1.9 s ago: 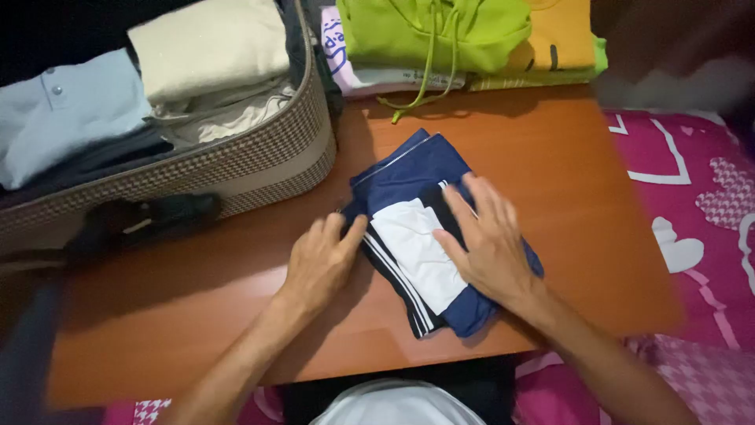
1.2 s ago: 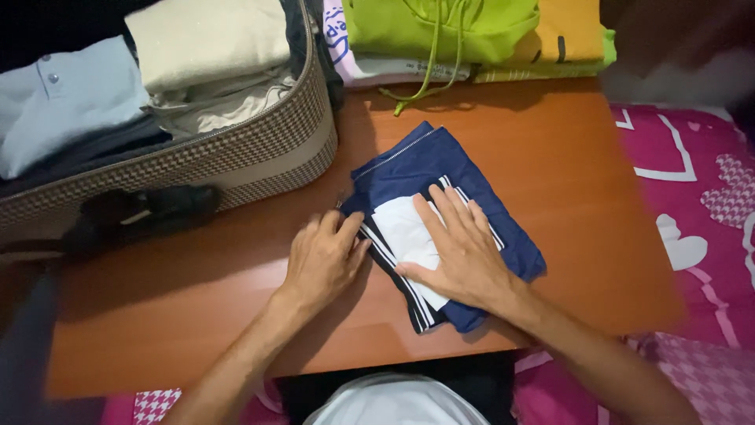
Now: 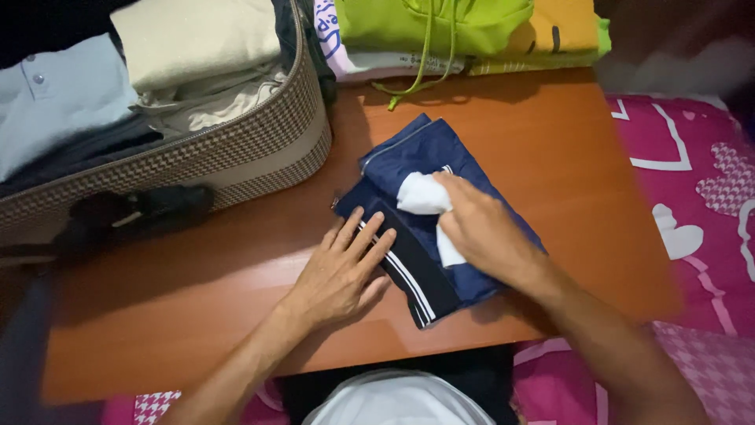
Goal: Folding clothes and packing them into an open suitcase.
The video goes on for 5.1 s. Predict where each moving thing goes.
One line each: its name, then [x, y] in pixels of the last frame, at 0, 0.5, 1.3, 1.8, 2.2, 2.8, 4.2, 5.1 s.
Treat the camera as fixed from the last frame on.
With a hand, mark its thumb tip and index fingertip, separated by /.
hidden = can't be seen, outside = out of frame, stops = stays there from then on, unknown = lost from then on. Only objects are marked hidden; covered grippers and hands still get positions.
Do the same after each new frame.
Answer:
navy jacket with white sleeves: [434, 222] [499, 189] [497, 206] [500, 202] [504, 203] [411, 241] [421, 233] [395, 243]
left hand: [385, 282]/[389, 232] [397, 291]/[394, 237] [392, 223]/[359, 182] [401, 213]/[361, 189] [402, 211]/[375, 194] [304, 244]/[276, 208] [278, 253]/[247, 216] [249, 267]/[209, 237]
right hand: [449, 210]/[440, 174] [575, 136]/[566, 123] [566, 174]/[560, 146] [571, 175]/[567, 146] [573, 176]/[569, 147] [500, 205]/[508, 167] [575, 176]/[575, 170] [520, 200]/[539, 172]

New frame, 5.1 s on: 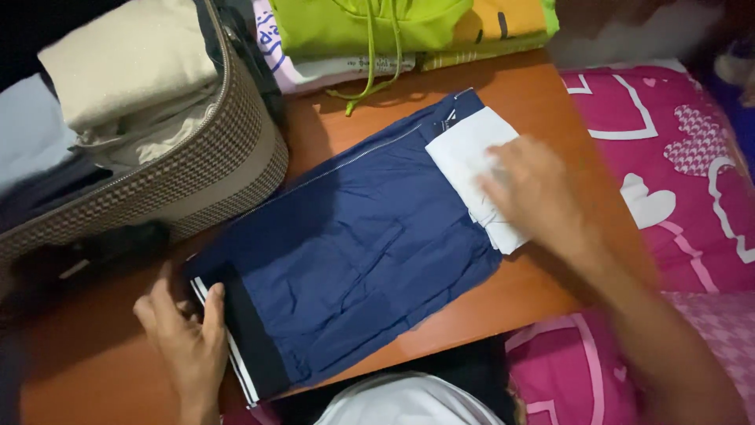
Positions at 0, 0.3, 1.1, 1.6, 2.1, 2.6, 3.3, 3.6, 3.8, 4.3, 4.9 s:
navy jacket with white sleeves: [360, 242] [366, 242] [357, 236] [356, 239] [348, 243] [346, 243] [347, 236] [350, 235] [348, 230] [362, 236] [360, 243]
left hand: [218, 288]/[171, 265] [228, 298]/[173, 273] [192, 316]/[144, 304] [186, 314]/[140, 307] [175, 311]/[130, 305] [196, 317]/[150, 308] [365, 290]/[343, 248] [352, 280]/[331, 244] [366, 272]/[348, 235] [404, 270]/[372, 199] [325, 231]/[323, 221]
right hand: [478, 181]/[491, 152] [477, 188]/[483, 179] [502, 148]/[506, 131] [500, 128]/[511, 108] [475, 167]/[467, 147] [469, 164]/[466, 156] [472, 129]/[466, 130] [456, 151]/[445, 146] [446, 141]/[438, 144] [480, 124]/[462, 126] [451, 144]/[442, 134]

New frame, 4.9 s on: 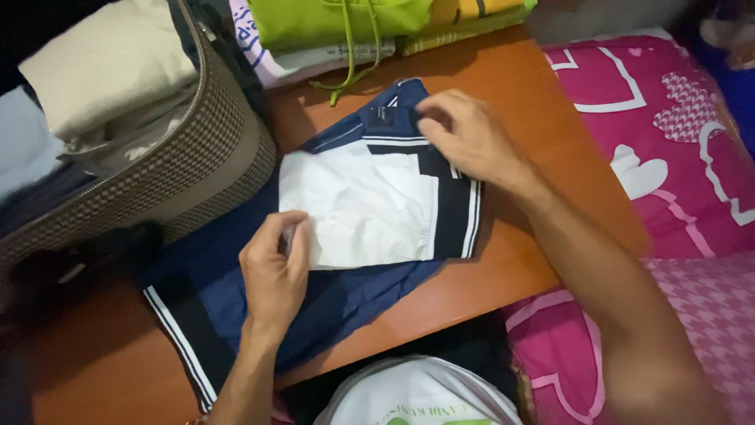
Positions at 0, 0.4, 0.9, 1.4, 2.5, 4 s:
navy jacket with white sleeves: [340, 234] [335, 228] [319, 234] [326, 235] [338, 229] [333, 233]
left hand: [302, 224]/[300, 214] [393, 266]/[368, 227] [386, 286]/[355, 232] [191, 305]/[178, 324] [128, 345]/[100, 334] [30, 324]/outside
right hand: [423, 128]/[416, 120] [442, 205]/[440, 176] [360, 245]/[355, 229] [441, 165]/[453, 132] [545, 36]/[555, 37] [465, 167]/[463, 124]

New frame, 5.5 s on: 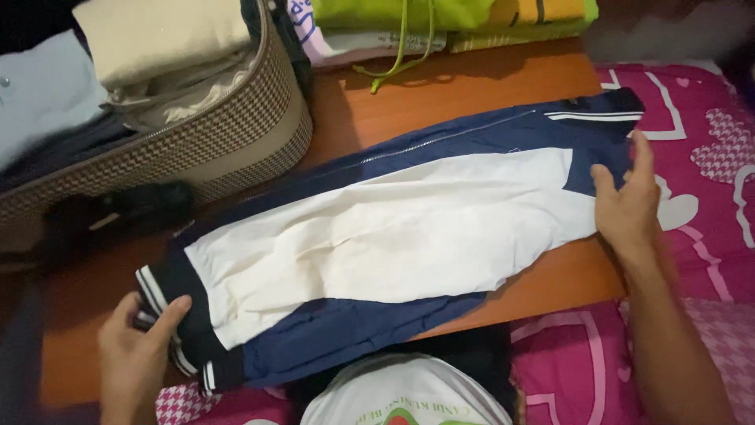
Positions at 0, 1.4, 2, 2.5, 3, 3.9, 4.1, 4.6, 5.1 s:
navy jacket with white sleeves: [383, 236] [385, 238] [391, 235] [386, 235] [392, 235] [393, 229] [392, 218] [390, 226] [405, 223]
left hand: [183, 305]/[176, 299] [154, 281]/[131, 280] [120, 242]/[88, 226] [169, 227]/[144, 193] [194, 259]/[150, 255] unknown
right hand: [591, 170]/[634, 130] [523, 171]/[531, 164] [446, 249]/[447, 191] [421, 237]/[424, 179] [399, 267]/[390, 206] [531, 180]/[533, 155] [540, 145]/[549, 135] [549, 213]/[556, 179] [562, 174]/[568, 166]

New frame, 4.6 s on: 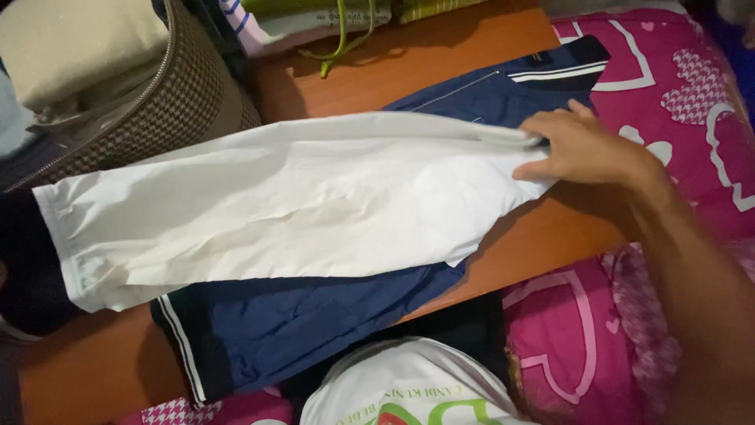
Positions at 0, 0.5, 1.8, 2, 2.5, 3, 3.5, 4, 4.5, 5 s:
right hand: [516, 178]/[520, 143] [523, 137]/[530, 128] [532, 144]/[533, 134] [541, 145]/[538, 129] [440, 214]/[434, 162] [462, 197]/[466, 145] [387, 266]/[369, 210] [417, 217]/[405, 175] [485, 156]/[495, 116] [491, 150]/[506, 111]

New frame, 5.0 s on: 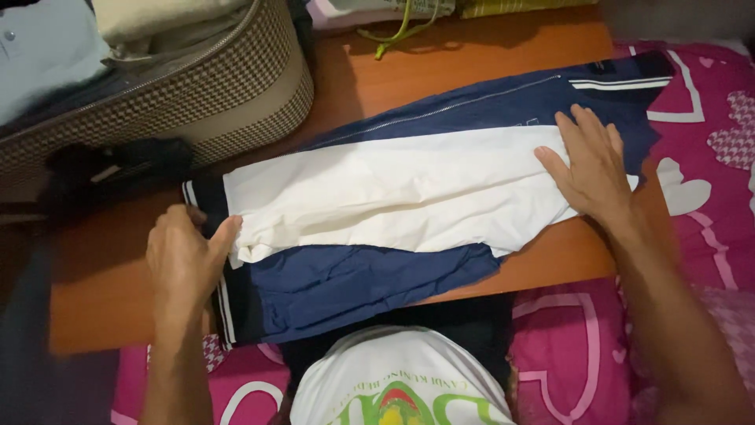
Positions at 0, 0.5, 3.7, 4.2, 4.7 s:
navy jacket with white sleeves: [401, 198] [401, 198] [404, 202] [406, 195] [421, 213]
right hand: [540, 155]/[562, 117] [540, 154]/[564, 118] [576, 133]/[582, 118] [581, 140]/[599, 120] [595, 137]/[605, 124]

